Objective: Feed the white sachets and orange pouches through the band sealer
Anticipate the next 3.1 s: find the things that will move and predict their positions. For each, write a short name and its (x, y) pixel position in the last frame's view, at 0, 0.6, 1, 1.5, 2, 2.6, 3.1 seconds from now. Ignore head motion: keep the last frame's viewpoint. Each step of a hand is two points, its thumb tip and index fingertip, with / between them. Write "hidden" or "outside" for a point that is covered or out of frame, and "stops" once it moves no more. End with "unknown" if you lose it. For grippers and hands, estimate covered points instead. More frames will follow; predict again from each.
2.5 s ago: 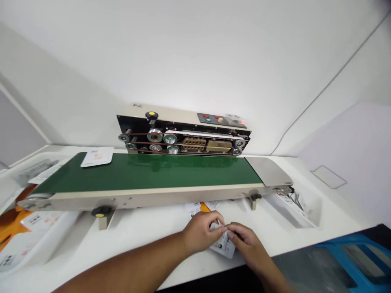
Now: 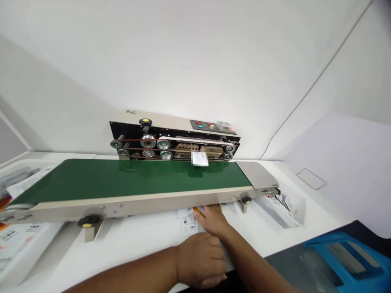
white printed sachet: hidden (199, 218) (217, 228) (222, 239) (222, 236) (237, 160) (218, 160)
orange pouch: (197, 212) (188, 219) stops
left hand: (226, 279)/(219, 277) (222, 259)/(223, 255) (216, 236)/(217, 219) (219, 246)/(219, 208) (218, 236)/(214, 225) (216, 233)/(215, 220) (218, 246)/(220, 241)
right hand: (194, 214)/(197, 205) (204, 226)/(196, 214) (219, 223)/(213, 222) (217, 235)/(219, 211) (225, 226)/(224, 230) (241, 164)/(240, 162) (238, 185)/(236, 181)

